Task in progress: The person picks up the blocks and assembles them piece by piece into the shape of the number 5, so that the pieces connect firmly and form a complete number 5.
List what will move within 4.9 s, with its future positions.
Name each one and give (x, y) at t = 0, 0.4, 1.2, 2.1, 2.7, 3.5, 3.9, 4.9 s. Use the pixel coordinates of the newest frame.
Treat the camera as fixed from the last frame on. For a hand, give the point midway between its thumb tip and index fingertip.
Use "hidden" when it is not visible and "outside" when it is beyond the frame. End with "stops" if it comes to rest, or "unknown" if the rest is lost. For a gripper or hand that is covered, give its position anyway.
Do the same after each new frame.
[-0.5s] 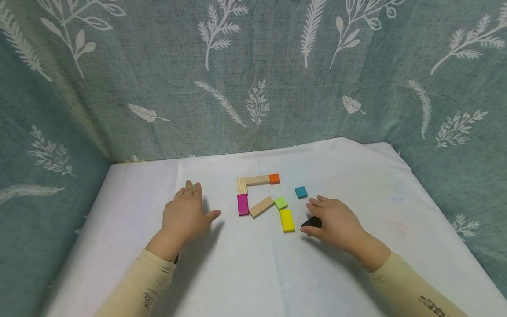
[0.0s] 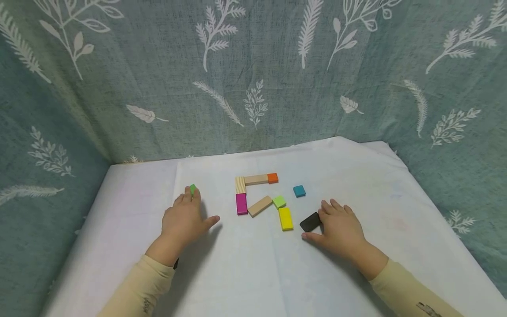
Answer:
dark brown rectangular block: (311, 222) (311, 226) (291, 242) stops
light pink rectangular block: (339, 222) (339, 222) (339, 222) (335, 222) (329, 224) hidden hidden (290, 281)
left hand: (201, 203) (204, 208) (209, 210) (212, 211) (219, 212) (334, 276) (337, 265) (278, 285)
right hand: (306, 224) (305, 228) (286, 242) (329, 222) (327, 220) (280, 224) stops

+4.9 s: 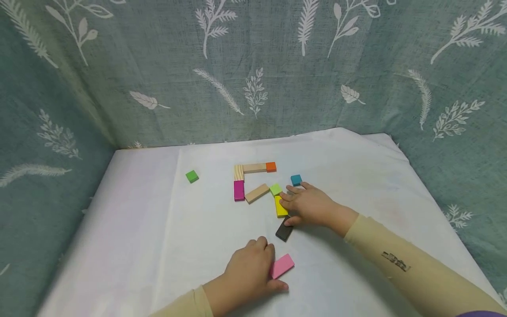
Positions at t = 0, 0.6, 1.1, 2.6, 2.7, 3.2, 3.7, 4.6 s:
light pink rectangular block: (282, 266) (271, 248) (275, 243) (271, 246) stops
left hand: (271, 269) (257, 243) (259, 240) (266, 186) (272, 181) (290, 183) (287, 182) (191, 203)

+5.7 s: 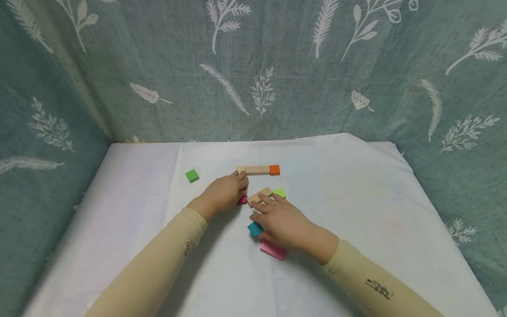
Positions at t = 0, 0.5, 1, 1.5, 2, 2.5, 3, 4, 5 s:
teal square block: (256, 229) (255, 236) (254, 234) (252, 237) stops
right hand: (249, 228) (247, 232) (248, 235) (247, 239) (245, 235) (273, 228) (262, 233) (271, 227) (276, 225)

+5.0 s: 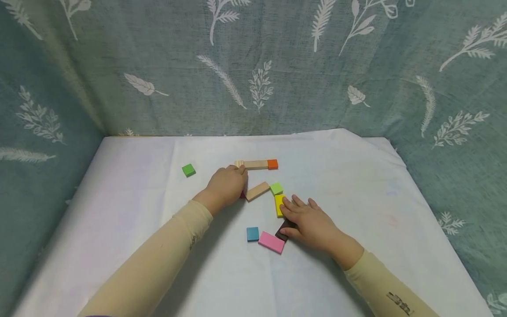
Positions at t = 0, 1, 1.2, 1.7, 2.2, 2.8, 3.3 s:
green square block: (189, 170) (190, 171) (190, 170) (199, 176) (243, 216) (248, 221) (247, 221)
left hand: (237, 178) (189, 170) (186, 170) (195, 178) (236, 212) (239, 217) (239, 221)

